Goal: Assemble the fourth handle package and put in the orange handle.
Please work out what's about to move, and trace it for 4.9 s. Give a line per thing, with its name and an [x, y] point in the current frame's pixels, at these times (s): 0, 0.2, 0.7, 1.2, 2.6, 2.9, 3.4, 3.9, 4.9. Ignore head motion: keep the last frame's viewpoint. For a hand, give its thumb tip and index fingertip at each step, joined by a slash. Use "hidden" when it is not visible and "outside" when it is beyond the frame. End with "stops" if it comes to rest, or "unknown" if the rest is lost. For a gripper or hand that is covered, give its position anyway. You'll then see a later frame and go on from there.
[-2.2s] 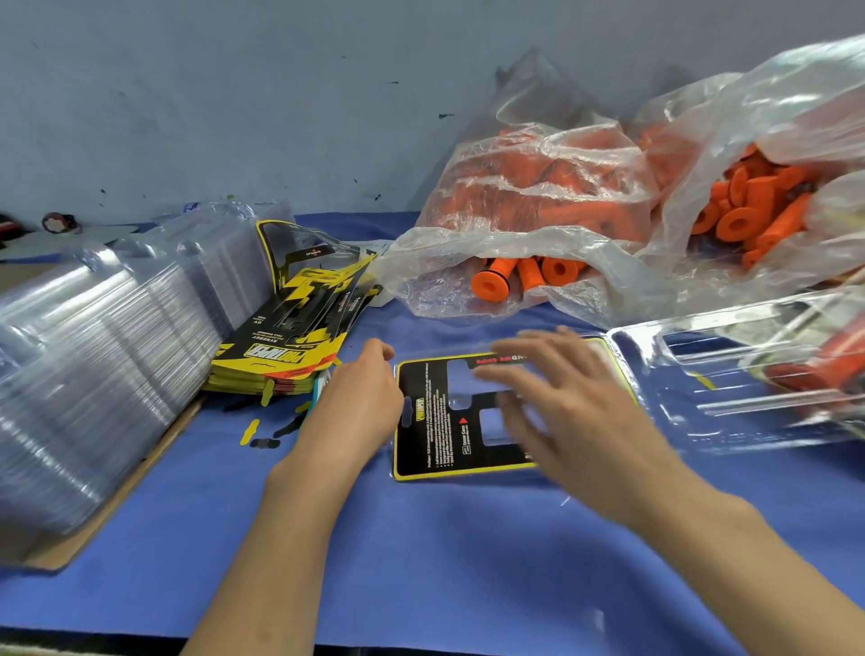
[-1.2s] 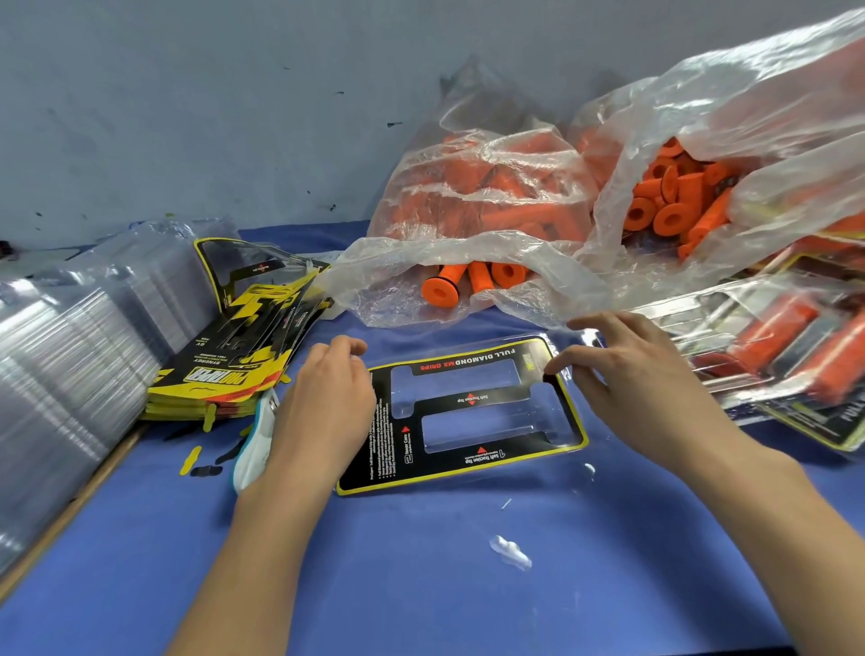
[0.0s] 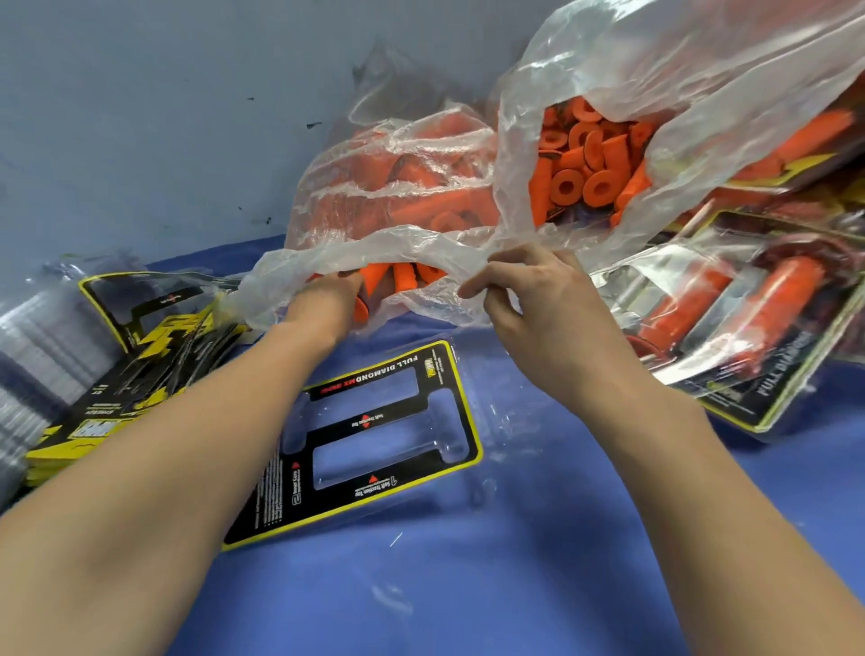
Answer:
orange rubber handle grip: [365, 288] [327, 288] [277, 334] [274, 324] [316, 383] [334, 392] [340, 391] [346, 399] [340, 394]
left hand: [351, 303]/[353, 291] [296, 292]/[322, 278] [286, 355]/[275, 340] [270, 362]/[265, 344] [245, 374]/[250, 395] [264, 379]/[270, 403] [270, 383]/[274, 405] [274, 388]/[279, 409] [269, 334]/[284, 366]
right hand: [492, 285]/[460, 288] [471, 283]/[448, 276] [307, 356]/[292, 337] [260, 368]/[261, 346] [437, 366]/[424, 353] [447, 379]/[441, 372] [450, 384]/[449, 381] [451, 386]/[449, 382] [459, 294]/[435, 286]

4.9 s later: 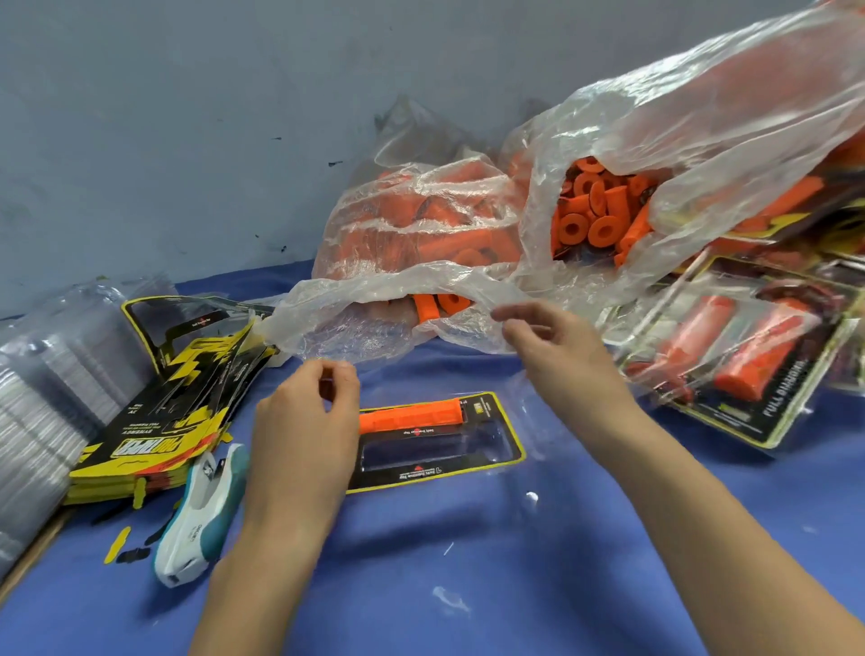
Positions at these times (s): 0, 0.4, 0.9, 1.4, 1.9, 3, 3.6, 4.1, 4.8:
orange rubber handle grip: hidden hidden [622, 199] [621, 191] outside [283, 377] [281, 369] [325, 350] [444, 425]
left hand: [340, 357]/[351, 386] [613, 229]/[633, 234] unknown
right hand: [507, 324]/[486, 318] [652, 258]/[647, 238] [676, 241]/[676, 222] [687, 240]/[696, 218] [697, 191]/[691, 195] [389, 321]/[358, 334] [373, 365]/[385, 343] [383, 378]/[403, 330] [498, 418]/[497, 401]

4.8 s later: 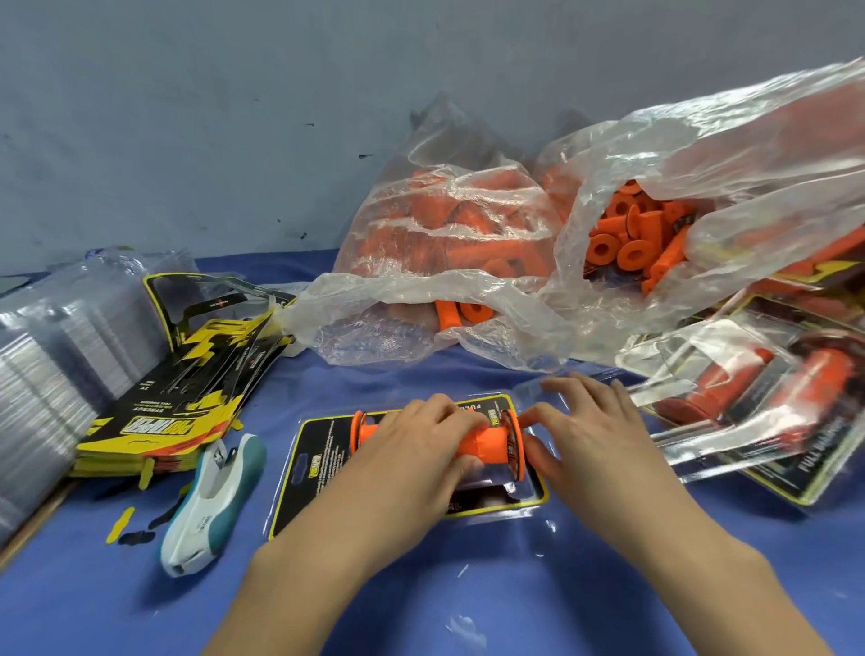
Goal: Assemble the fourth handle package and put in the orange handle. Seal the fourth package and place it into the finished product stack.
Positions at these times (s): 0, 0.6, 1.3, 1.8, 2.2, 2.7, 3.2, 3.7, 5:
black and yellow printed insert card: [392, 463] [392, 463] [392, 463] [392, 463] [392, 463] [392, 463] [406, 477] [408, 481] [385, 496]
clear plastic clamshell package: [547, 440] [543, 445] [542, 449] [540, 447] [539, 447] [540, 443] [536, 445] [536, 444] [519, 449]
orange rubber handle grip: [473, 445] [476, 469] [447, 482] [447, 483] [451, 480] stops
left hand: [487, 450]/[499, 409] [499, 472]/[506, 432] [547, 523]/[549, 500] [547, 531]/[543, 513] [532, 529]/[543, 501] [250, 431]/[257, 448] [292, 490]/[292, 477] [302, 496]/[302, 416] [286, 475]/[314, 433]
right hand: [519, 438]/[518, 420] [520, 428]/[510, 412] [529, 429]/[512, 422] [528, 438]/[517, 443] [535, 447]/[523, 461] [551, 457]/[541, 470] [558, 455]/[546, 468] [557, 461]/[545, 473] [553, 462]/[520, 452]

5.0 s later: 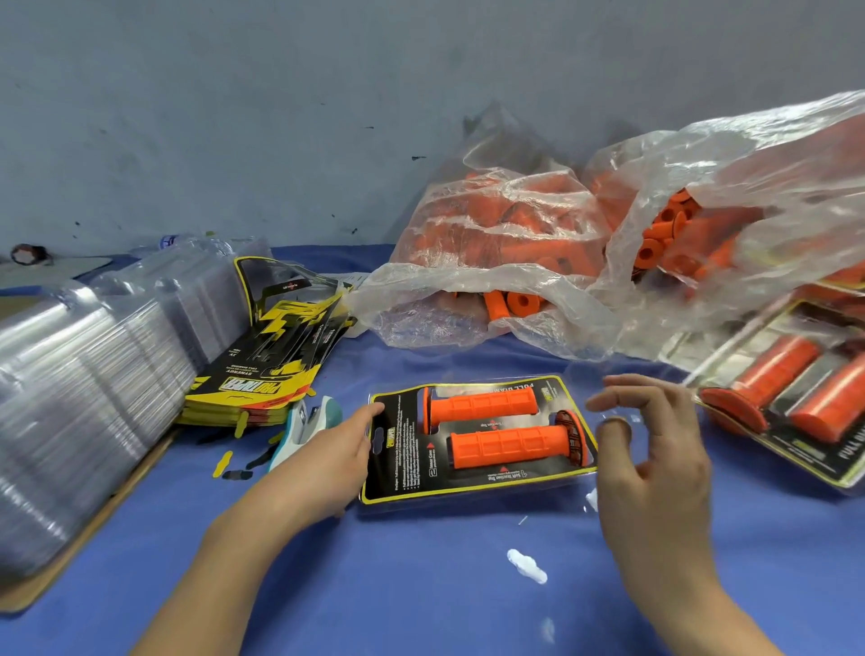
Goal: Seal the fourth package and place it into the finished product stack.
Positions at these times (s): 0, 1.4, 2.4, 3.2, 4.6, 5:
black and yellow printed insert card: [476, 436] [477, 424] [478, 415] [523, 413] [515, 415] [529, 434]
clear plastic clamshell package: [581, 413] [479, 424] [476, 414] [521, 410] [515, 416] [530, 435]
orange rubber handle grip: [480, 406] [481, 402] [488, 395] [524, 389] [489, 404] [487, 426]
orange rubber handle grip: [514, 445] [521, 433] [509, 429] [555, 424] [529, 387] [516, 393]
left hand: [363, 432]/[384, 399] [515, 493]/[509, 456] [547, 459]/[541, 462] [451, 465]/[443, 471] [484, 473]/[479, 468] [489, 486]/[489, 486]
right hand: [615, 422]/[588, 409] [572, 501]/[521, 458] [581, 459]/[587, 461] [629, 444]/[633, 447] [577, 502]/[547, 479] [553, 503]/[538, 492]

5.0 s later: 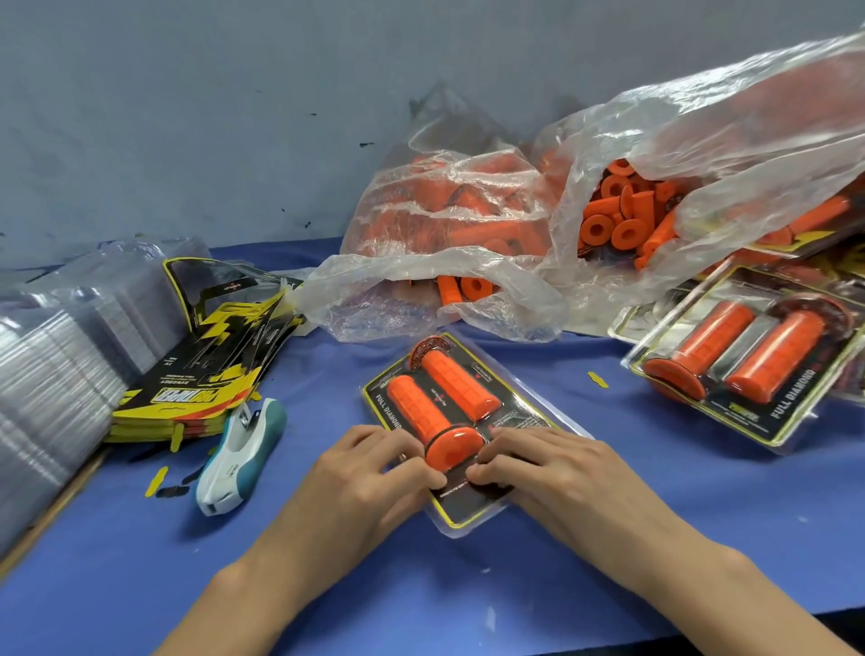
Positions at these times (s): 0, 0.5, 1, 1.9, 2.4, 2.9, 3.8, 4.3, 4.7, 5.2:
black and yellow printed insert card: [466, 422] [450, 426] [464, 419] [499, 418] [494, 420] [490, 428] [490, 435] [488, 436] [497, 434] [472, 427]
clear plastic clamshell package: [470, 422] [452, 423] [466, 414] [503, 414] [498, 417] [492, 424] [493, 432] [491, 431] [499, 429] [474, 425]
orange rubber handle grip: [427, 417] [418, 434] [448, 432] [490, 436] [478, 442] [482, 448] [482, 453] [480, 455] [485, 453] [485, 439]
orange rubber handle grip: [457, 380] [425, 389] [423, 399] [448, 404] [444, 402] [441, 407] [439, 414] [434, 418] [440, 416] [423, 423]
left hand: [430, 478]/[432, 478] [406, 456]/[399, 464] [414, 453]/[416, 453] [393, 474]/[401, 468] [350, 427]/[363, 421] [380, 454]/[371, 459] [377, 428]/[378, 459] [367, 426]/[361, 466] [377, 445]/[367, 471] [357, 458]/[356, 442]
right hand: [495, 490]/[480, 480] [488, 499]/[503, 501] [498, 456]/[498, 464] [476, 469]/[467, 475] [469, 476]/[478, 483] [464, 494]/[444, 491] [421, 516]/[415, 514] [422, 520]/[416, 517] [428, 506]/[430, 515] [484, 513]/[468, 514]

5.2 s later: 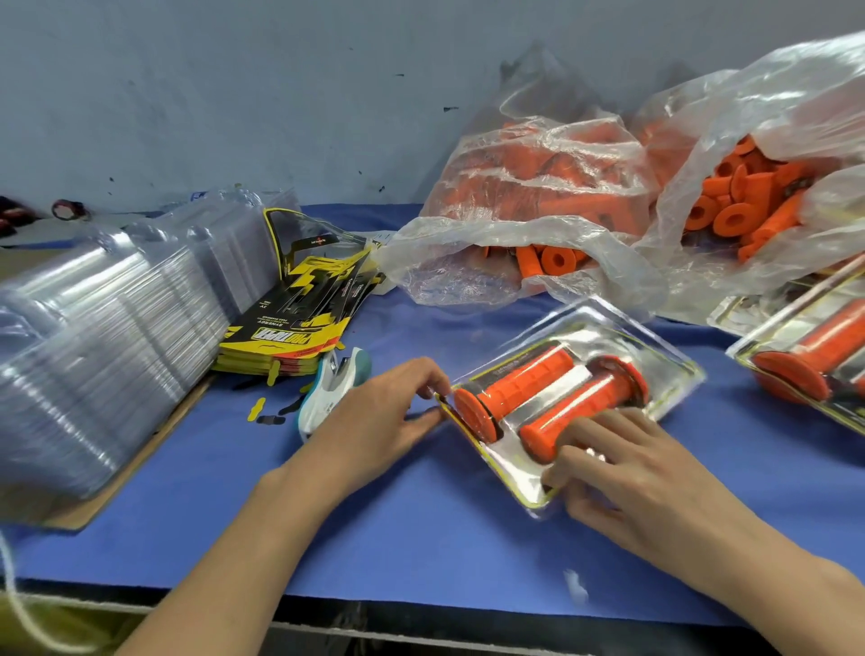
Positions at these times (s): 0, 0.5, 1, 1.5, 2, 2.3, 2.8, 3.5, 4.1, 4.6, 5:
black and yellow printed insert card: [568, 396] [536, 370] [540, 367] [552, 367] [560, 369] [562, 370] [524, 384] [521, 389] [512, 379] stops
clear plastic clamshell package: [570, 395] [539, 370] [542, 368] [555, 367] [565, 369] [569, 370] [528, 384] [525, 389] [514, 380] stops
orange rubber handle grip: [581, 410] [560, 365] [564, 365] [576, 363] [582, 360] [585, 361] [543, 371] [540, 370] [530, 363] stops
orange rubber handle grip: [516, 387] [511, 386] [514, 379] [527, 380] [534, 384] [537, 386] [520, 410] [526, 415] [534, 403] stops
left hand: [445, 412]/[446, 397] [492, 440]/[466, 435] [520, 437]/[511, 429] [524, 437]/[512, 433] [528, 449]/[521, 440] [536, 443]/[520, 447] [514, 442]/[504, 443] [532, 448]/[525, 442] [549, 426]/[530, 435] [498, 415]/[483, 423] [494, 417]/[480, 422]
right hand: [573, 482]/[559, 479] [605, 437]/[579, 420] [556, 437]/[555, 439] [579, 437]/[574, 442] [571, 452]/[564, 449] [570, 451]/[546, 453] [576, 468]/[574, 476] [611, 439]/[608, 457] [573, 455]/[569, 444] [581, 448]/[579, 444] [554, 453]/[552, 441]

